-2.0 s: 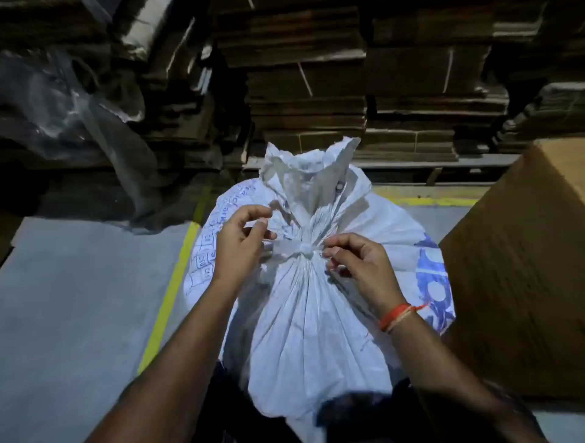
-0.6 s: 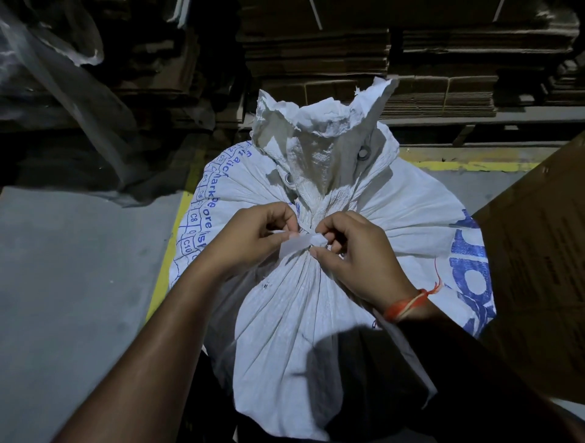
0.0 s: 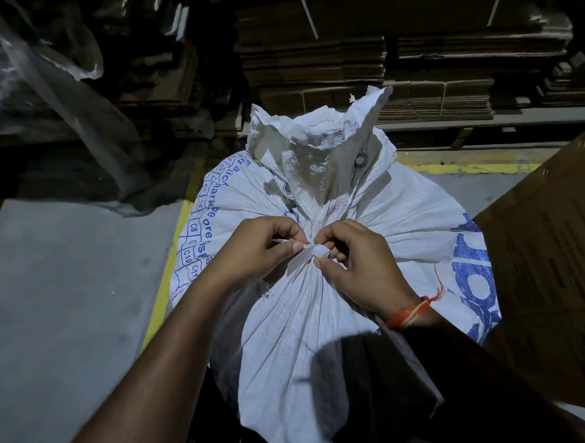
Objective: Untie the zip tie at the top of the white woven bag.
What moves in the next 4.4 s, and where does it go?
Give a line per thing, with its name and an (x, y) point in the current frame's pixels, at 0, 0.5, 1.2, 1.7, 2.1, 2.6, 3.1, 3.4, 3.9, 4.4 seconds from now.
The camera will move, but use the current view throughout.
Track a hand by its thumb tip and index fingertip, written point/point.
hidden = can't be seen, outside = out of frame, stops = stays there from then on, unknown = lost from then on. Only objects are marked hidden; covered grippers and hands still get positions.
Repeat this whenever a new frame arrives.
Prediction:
left hand: (298, 244)/(302, 246) (297, 243)/(304, 247) (302, 255)/(304, 256) (302, 251)/(306, 254) (298, 252)/(306, 256) (301, 251)/(304, 256) (304, 252)/(306, 257) (304, 256)/(306, 260) (296, 257)/(299, 256) (299, 257)/(301, 256)
right hand: (319, 260)/(318, 245) (314, 257)/(325, 245) (317, 264)/(325, 255) (318, 262)/(325, 256) stops

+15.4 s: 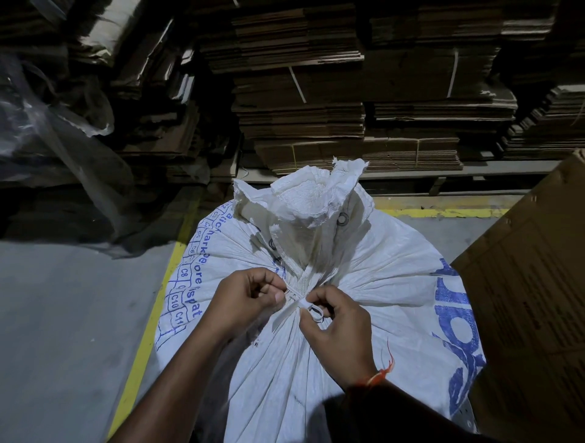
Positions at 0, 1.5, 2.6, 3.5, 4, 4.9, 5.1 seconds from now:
left hand: (280, 298)/(283, 292) (293, 302)/(294, 303) (298, 305)/(299, 302) (313, 312)/(301, 305) stops
right hand: (303, 312)/(308, 305) (303, 313)/(308, 305) (323, 312)/(342, 320) (319, 307)/(326, 319) (321, 319)/(324, 321) stops

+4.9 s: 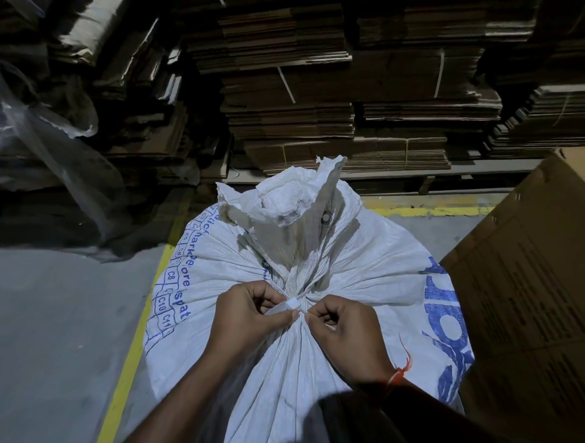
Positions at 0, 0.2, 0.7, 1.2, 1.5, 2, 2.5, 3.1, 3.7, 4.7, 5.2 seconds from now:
right hand: (309, 316)/(311, 322) (310, 318)/(313, 321) (311, 318)/(312, 324) (308, 319)/(311, 320) (315, 322)/(319, 326) (307, 316)/(312, 322) (318, 322)/(320, 327) (318, 321)/(319, 325) (306, 316)/(308, 319) (317, 317)/(322, 326) (290, 303)/(298, 308)

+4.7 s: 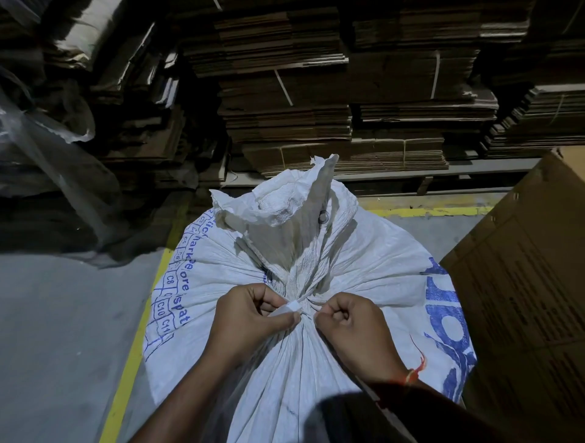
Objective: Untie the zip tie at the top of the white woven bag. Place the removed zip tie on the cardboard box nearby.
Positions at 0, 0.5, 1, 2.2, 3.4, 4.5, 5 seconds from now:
white plastic zip tie with tag: (295, 307) (295, 307) (295, 307) (436, 363) outside outside outside
left hand: (300, 319)/(287, 314) (303, 317)/(292, 314) (290, 290)/(279, 285) (361, 302)/(379, 289) outside outside (544, 339)/(512, 322)
right hand: (319, 320)/(323, 329) (290, 306)/(298, 311) (292, 310)/(294, 310) (426, 364)/(420, 367) outside outside outside

